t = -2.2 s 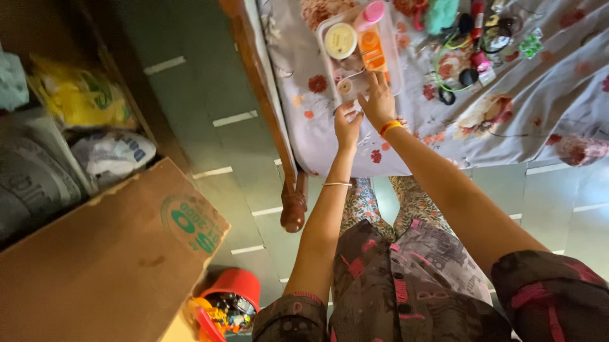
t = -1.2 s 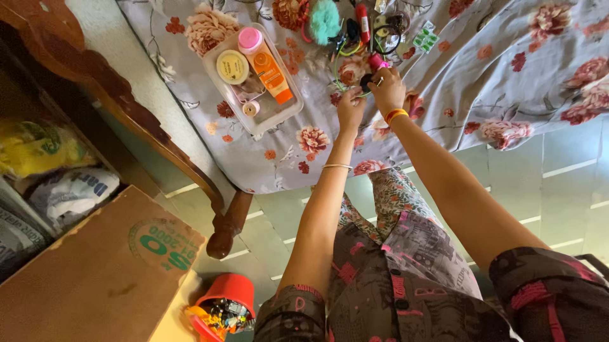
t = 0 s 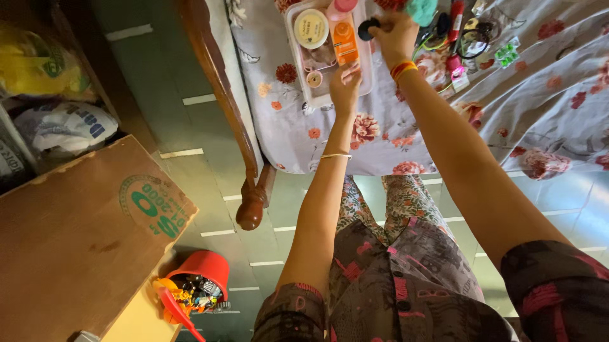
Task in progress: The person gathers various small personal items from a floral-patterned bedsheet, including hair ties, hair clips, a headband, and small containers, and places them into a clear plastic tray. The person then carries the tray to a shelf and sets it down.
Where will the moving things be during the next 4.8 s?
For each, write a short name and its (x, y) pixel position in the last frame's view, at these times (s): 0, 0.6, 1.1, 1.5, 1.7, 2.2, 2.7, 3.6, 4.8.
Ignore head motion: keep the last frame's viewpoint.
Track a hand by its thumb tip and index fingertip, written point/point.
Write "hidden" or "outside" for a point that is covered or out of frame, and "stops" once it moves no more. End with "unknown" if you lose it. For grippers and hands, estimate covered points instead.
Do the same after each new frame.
round black hair claw clip: (367, 29) (374, 21) (344, 50) stops
teal fluffy pom-pom: (422, 10) (422, 10) (422, 10) (406, 18) (402, 20) (345, 118) (335, 103) (332, 91) (303, 97)
pink-red hair tie: (374, 23) (374, 23) (374, 23) (374, 23) (374, 23) (374, 23) (374, 23) (374, 23) (351, 10)
left hand: (359, 71)/(355, 60) (365, 61)/(361, 51) (366, 61)/(361, 53) (374, 60)/(369, 48) (374, 65)/(364, 54) (337, 110)/(330, 108) (321, 113)/(313, 105) (344, 102)/(338, 93) (344, 13)/(344, 3)
right hand: (371, 28)/(380, 19) (372, 27)/(382, 19) (412, 10)/outside unknown

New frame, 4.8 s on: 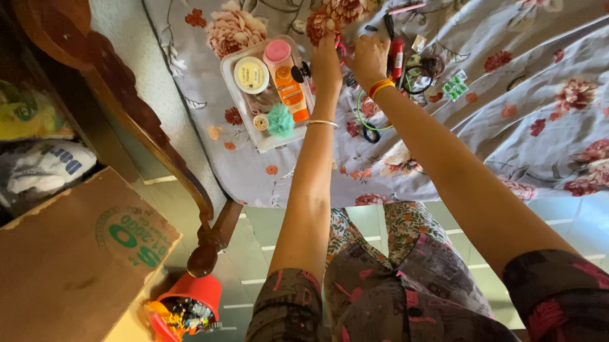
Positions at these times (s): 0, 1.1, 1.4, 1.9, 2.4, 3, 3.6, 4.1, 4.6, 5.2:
pink-red hair tie: (341, 49) (283, 189) (274, 181) (277, 189) (305, 198) stops
small pink bottle with clear end: (454, 150) (454, 150) (454, 150) (454, 150) (454, 150) (428, 149) (405, 199) (338, 173) (337, 120) (322, 193)
left hand: (333, 49)/(334, 38) (291, 157)/(286, 151) (287, 154)/(279, 141) (285, 159)/(281, 146) (336, 150)/(334, 138) (397, 144)/(385, 126) (364, 163)/(356, 161) (319, 137)/(309, 127) (329, 104)/(319, 89) (368, 135)/(369, 124)
right hand: (344, 56)/(353, 46) (297, 156)/(301, 149) (289, 148)/(295, 142) (294, 155)/(298, 144) (358, 145)/(365, 136) (392, 148)/(405, 136) (368, 172)/(374, 163) (328, 139)/(331, 135) (332, 105)/(332, 96) (380, 131)/(382, 123)

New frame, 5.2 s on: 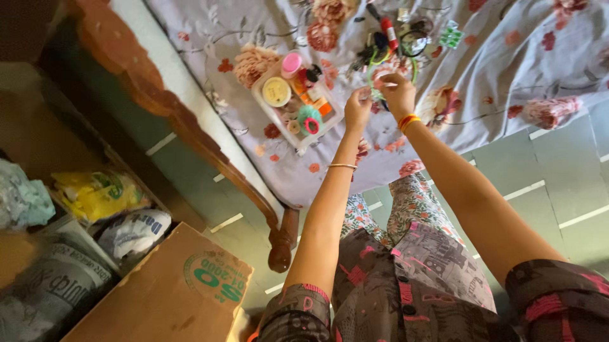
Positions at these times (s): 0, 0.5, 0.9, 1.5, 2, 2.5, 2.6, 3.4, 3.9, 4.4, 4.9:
green blister pack: (451, 36) (451, 36) (430, 69) (432, 96) (342, 154) (279, 148) (278, 143) (268, 142) (252, 147) stops
red cosmetic tube: (390, 34) (390, 34) (390, 34) (390, 34) (390, 34) (390, 34) (390, 34) (390, 34) (390, 34) (390, 34) (338, 65)
left hand: (371, 93)/(369, 83) (407, 89)/(404, 79) (405, 93)/(400, 77) (406, 100)/(395, 93) (341, 132)/(334, 128) (301, 120)/(293, 117) (303, 116)/(296, 113) (297, 122)/(292, 111) (353, 105)/(349, 96) (367, 85)/(359, 73) (361, 81)/(351, 69)
right hand: (383, 86)/(383, 78) (421, 74)/(428, 63) (409, 83)/(421, 68) (415, 101)/(419, 95) (355, 130)/(355, 126) (312, 128)/(312, 129) (313, 123)/(313, 125) (310, 123)/(314, 124) (360, 99)/(360, 94) (365, 66)/(365, 52) (356, 59)/(362, 50)

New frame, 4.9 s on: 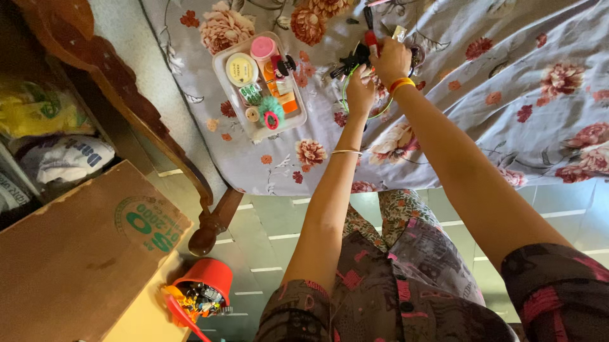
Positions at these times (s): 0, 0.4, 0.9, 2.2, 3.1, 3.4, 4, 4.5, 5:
red cosmetic tube: (372, 45) (360, 102) (326, 152) (334, 150) stops
small thick black hair tie: (387, 144) (387, 144) (387, 144) (380, 138) (385, 112) (382, 120) (387, 135) (374, 177) (357, 192)
large black hair ties: (435, 91) (435, 91) (435, 91) (435, 91) (435, 91) (409, 99) (420, 138) (393, 209) (372, 224)
left hand: (370, 77)/(364, 61) (364, 98)/(358, 87) (329, 128)/(326, 116) (366, 122)/(365, 109) (383, 105)/(376, 99) (379, 112)/(369, 109) (376, 121)/(372, 114) (371, 143)/(369, 138) (351, 150)/(350, 148)
right hand: (371, 52)/(380, 45) (361, 94)/(365, 89) (330, 123)/(337, 122) (377, 137)/(378, 128) (400, 82)/(423, 64) (405, 83)/(414, 78) (399, 114)/(392, 113) (376, 140)/(371, 133) (359, 157)/(352, 149)

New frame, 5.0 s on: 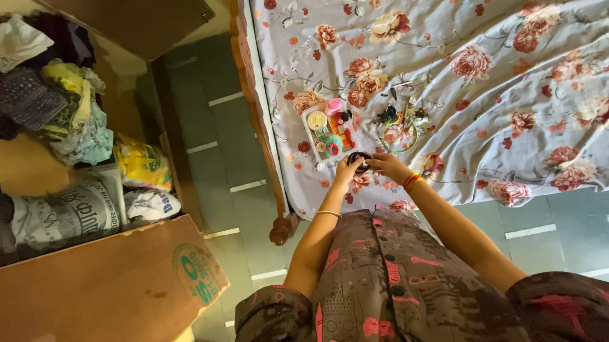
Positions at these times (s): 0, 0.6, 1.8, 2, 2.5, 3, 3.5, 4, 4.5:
small thick black hair tie: (358, 161) (352, 165) (343, 145) (344, 143) (337, 137) (337, 137) (337, 137) (337, 137) hidden
large black hair ties: (361, 162) (347, 160) (332, 140) (335, 138) (353, 135) stops
dark navy hair tie: (391, 111) (391, 111) (391, 111) (391, 111) (391, 111) (391, 111) (379, 86) (372, 131) (357, 135)
left hand: (363, 157)/(363, 157) (361, 167)/(351, 160) (347, 164)/(349, 151) (349, 165)/(349, 152) (377, 146)/(376, 132) (386, 127)/(379, 111) (386, 124)/(378, 114) (380, 141)/(375, 138) (360, 146)/(353, 145)
right hand: (370, 160)/(365, 158) (360, 163)/(359, 157) (353, 161)/(351, 149) (354, 159)/(352, 148) (395, 130)/(397, 121) (393, 110)/(391, 97) (394, 102)/(393, 97) (381, 143)/(383, 134) (366, 144)/(368, 140)

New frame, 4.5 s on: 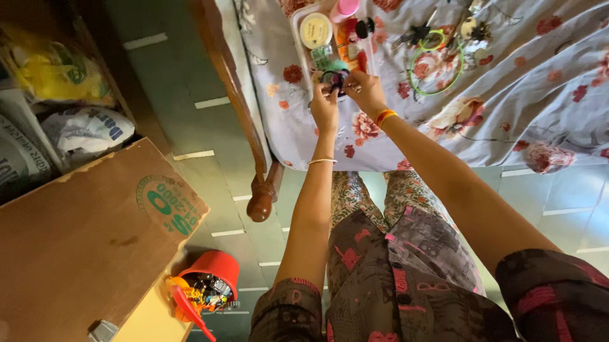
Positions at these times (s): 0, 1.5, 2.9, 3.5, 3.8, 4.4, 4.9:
black bow-shaped hair clip: (419, 34) (419, 34) (380, 72) (363, 81) (373, 80) (370, 70) (333, 63)
left hand: (337, 90)/(329, 88) (366, 72)/(362, 60) (369, 89)/(366, 82) (361, 82)/(357, 72) (362, 89)/(359, 79) (363, 86)/(360, 77) (368, 76)/(366, 66)
right hand: (345, 88)/(347, 83) (392, 41)/(393, 36) (382, 74)/(390, 64) (371, 77)/(377, 69) (385, 77)/(387, 70) (381, 59)/(372, 51) (380, 56)/(376, 46)

